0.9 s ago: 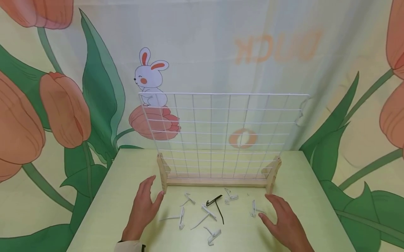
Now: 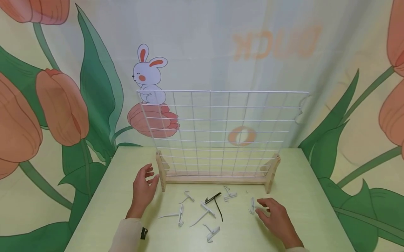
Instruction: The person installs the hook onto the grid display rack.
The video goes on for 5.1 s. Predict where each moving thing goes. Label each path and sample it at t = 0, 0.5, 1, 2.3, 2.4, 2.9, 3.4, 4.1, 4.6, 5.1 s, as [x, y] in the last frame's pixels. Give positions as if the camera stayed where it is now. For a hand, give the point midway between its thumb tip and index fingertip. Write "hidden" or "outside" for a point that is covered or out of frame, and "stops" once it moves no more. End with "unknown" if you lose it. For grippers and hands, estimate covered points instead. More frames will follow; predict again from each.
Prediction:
small white hook: [253, 206] [253, 206] [253, 206] [253, 206] [252, 206] [253, 207] [252, 202] [256, 190] [257, 181] [262, 166]
right hand: [252, 199] [253, 200] [251, 200] [251, 202] [251, 202] [253, 202] [251, 198] [255, 188] [256, 178] [260, 165]

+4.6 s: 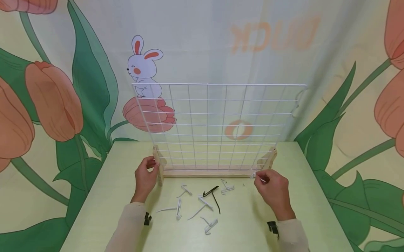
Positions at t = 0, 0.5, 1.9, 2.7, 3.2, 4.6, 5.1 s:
small white hook: [254, 175] [258, 160] [278, 122] [289, 109] stops
right hand: [253, 171] [257, 159] [275, 123] [285, 110] [286, 109] [281, 116] [274, 130]

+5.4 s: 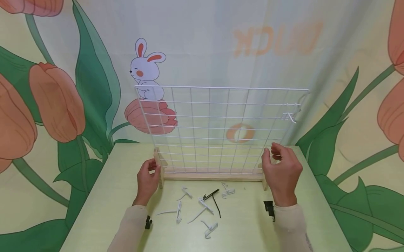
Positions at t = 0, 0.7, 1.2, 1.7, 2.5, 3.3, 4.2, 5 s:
right hand: [264, 144] [250, 159] [238, 172] [227, 183] [217, 193] [215, 195] stops

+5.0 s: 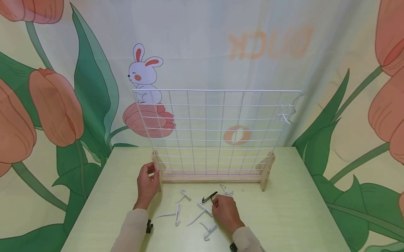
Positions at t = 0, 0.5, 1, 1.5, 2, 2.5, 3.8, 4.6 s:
black hook: [210, 197] [210, 198] [211, 196] [214, 190] [218, 185] [221, 181] [239, 156] [247, 138]
right hand: [213, 198] [214, 198] [215, 196] [217, 191] [220, 187] [224, 181] [243, 158] [249, 143]

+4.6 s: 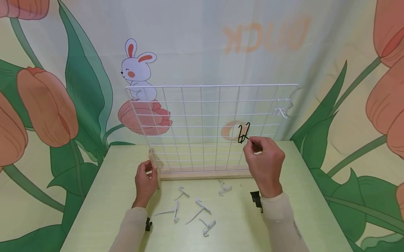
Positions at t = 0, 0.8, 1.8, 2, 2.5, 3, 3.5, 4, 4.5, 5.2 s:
black hook: [244, 134] [258, 122] [259, 124] stops
right hand: [247, 139] [259, 127] [258, 130] [257, 130] [257, 131] [255, 142] [250, 156] [238, 171] [234, 176] [227, 178]

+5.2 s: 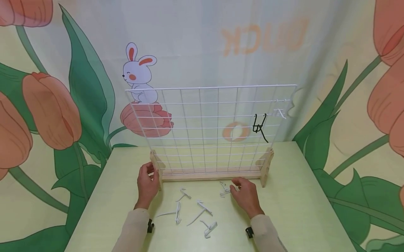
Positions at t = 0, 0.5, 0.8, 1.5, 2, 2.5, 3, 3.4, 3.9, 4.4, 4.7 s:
right hand: [229, 179] [227, 182] [227, 182] [228, 185] [225, 189] [224, 191] [226, 187] [227, 184] [225, 186] [224, 189] [224, 190]

